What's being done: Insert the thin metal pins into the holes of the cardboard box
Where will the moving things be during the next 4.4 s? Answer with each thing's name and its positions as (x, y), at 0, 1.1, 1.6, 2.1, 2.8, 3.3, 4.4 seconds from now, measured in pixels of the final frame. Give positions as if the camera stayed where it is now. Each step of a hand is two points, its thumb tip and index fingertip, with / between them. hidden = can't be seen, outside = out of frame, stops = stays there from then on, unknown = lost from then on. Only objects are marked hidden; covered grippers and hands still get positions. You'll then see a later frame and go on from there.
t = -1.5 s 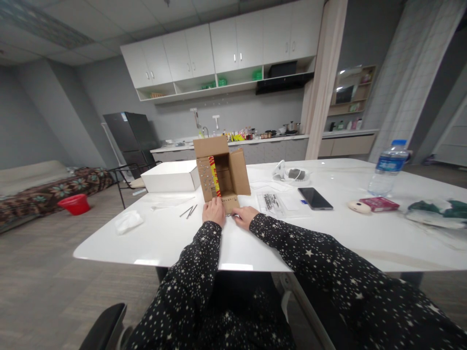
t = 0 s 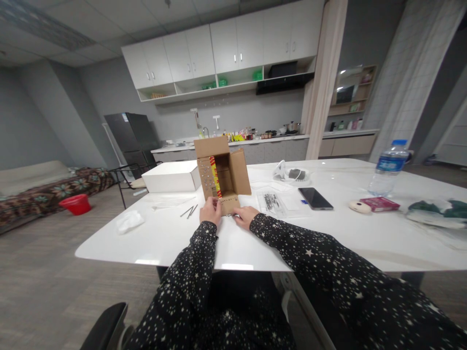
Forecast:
thin metal pin: (233, 216) (233, 214) (233, 215) (233, 215) (233, 215) (232, 214) (221, 202)
left hand: (219, 203)/(218, 202) (218, 200)/(218, 199) (212, 199)/(213, 199) (217, 203)/(217, 202) (221, 208)/(222, 205) (229, 214)/(230, 214) (222, 203)/(222, 201)

